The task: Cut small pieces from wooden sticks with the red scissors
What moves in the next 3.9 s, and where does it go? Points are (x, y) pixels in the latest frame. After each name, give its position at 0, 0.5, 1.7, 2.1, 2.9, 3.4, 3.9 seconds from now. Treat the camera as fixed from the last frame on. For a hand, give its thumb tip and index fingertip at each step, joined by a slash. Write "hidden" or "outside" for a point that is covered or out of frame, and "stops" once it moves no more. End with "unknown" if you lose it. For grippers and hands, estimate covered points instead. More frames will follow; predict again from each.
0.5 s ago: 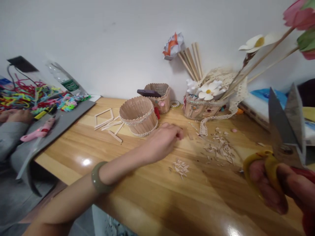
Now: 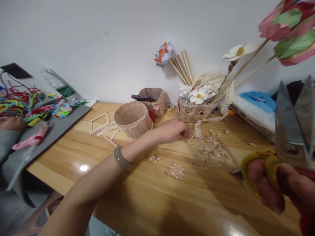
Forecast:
red and yellow scissors: hidden (269, 173) (245, 178) (246, 179) (248, 181) (252, 178) (250, 179)
small wooden stick piece: hidden (204, 131) (228, 150) (227, 151) (220, 149) (218, 143) (222, 142)
left hand: (183, 138)/(188, 140) (206, 136)/(203, 131) (233, 154)/(219, 147) (238, 158)/(219, 149) (225, 154)/(220, 151) (220, 144)/(216, 141) (227, 146)/(218, 138)

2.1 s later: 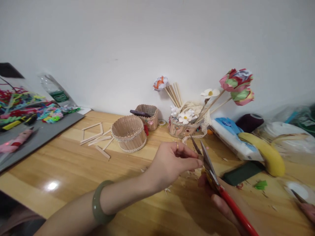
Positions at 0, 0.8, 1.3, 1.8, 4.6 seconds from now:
small wooden stick piece: (202, 162) (198, 160) (197, 155) (199, 155) (195, 147)
left hand: (209, 167)/(197, 160) (201, 164)/(198, 161) (198, 156)/(196, 154) (202, 158)/(197, 152) (198, 150)/(189, 144)
right hand: (208, 195)/(201, 190) (209, 201)/(213, 202) (216, 195)/(217, 201) (216, 192)/(205, 193) (208, 190)/(216, 202)

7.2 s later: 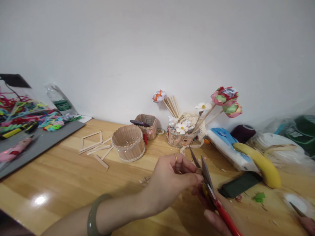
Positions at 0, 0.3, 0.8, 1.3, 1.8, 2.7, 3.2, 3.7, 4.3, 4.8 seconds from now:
red and yellow scissors: (214, 199) (213, 199) (211, 197) (214, 199) (213, 197) (215, 191) (214, 194) (214, 198) stops
small wooden stick piece: (202, 176) (201, 176) (201, 176) (201, 175) (194, 172) (193, 161) (193, 164) stops
left hand: (207, 179)/(194, 173) (208, 179)/(193, 173) (212, 179)/(192, 172) (208, 179)/(192, 171) (198, 179)/(192, 173) (192, 165)/(193, 161) (195, 167)/(188, 162) (198, 169)/(189, 164) (198, 169)/(190, 163) (194, 168)/(191, 163)
right hand: (196, 206)/(193, 184) (194, 203)/(192, 194) (198, 202)/(192, 191) (201, 206)/(200, 206) (207, 208)/(208, 210) (202, 200)/(206, 211) unknown

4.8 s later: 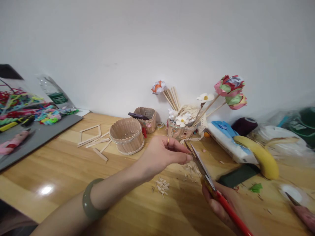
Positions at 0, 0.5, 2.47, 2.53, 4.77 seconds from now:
red and yellow scissors: (214, 190) (214, 188) hidden (211, 191) (211, 202)
small wooden stick piece: (193, 157) (189, 150) (192, 160) (192, 160) hidden
left hand: (194, 161)/(191, 155) (190, 152)/(184, 148) (196, 162)/(191, 160) (195, 162)/(190, 160) (190, 178)/(190, 180)

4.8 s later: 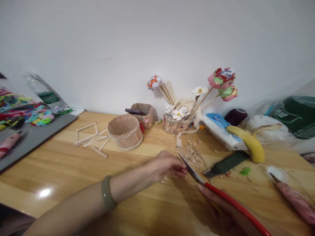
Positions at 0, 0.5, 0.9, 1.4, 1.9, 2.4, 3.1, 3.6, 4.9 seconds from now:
red and yellow scissors: (207, 186) (211, 190) (214, 192) (235, 173) (215, 158) (219, 161) (221, 163) (220, 157) hidden
small wooden stick piece: hidden hidden hidden (191, 179) (189, 162) (190, 163) (193, 167) (191, 164) (190, 164)
left hand: (188, 167)/(187, 168) (193, 172)/(192, 174) (193, 174)/(198, 175) (198, 181)/(187, 179) (179, 168)/(191, 165) (187, 163)/(193, 160) (195, 167)/(190, 167) (193, 164)/(188, 164) (190, 165)/(191, 163)

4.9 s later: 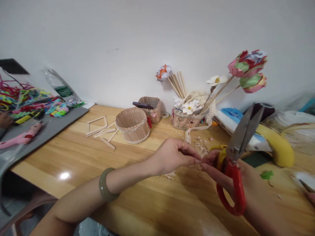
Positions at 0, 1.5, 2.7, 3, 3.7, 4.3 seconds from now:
red and yellow scissors: hidden (245, 159) (217, 175) stops
small wooden stick piece: (200, 162) (204, 162) (199, 142) (198, 142) (197, 142) (194, 141)
left hand: (201, 163)/(202, 161) (207, 165)/(202, 163) (201, 143)/(195, 142) (200, 142)/(193, 142) (198, 142)/(194, 142) (196, 142)/(191, 142)

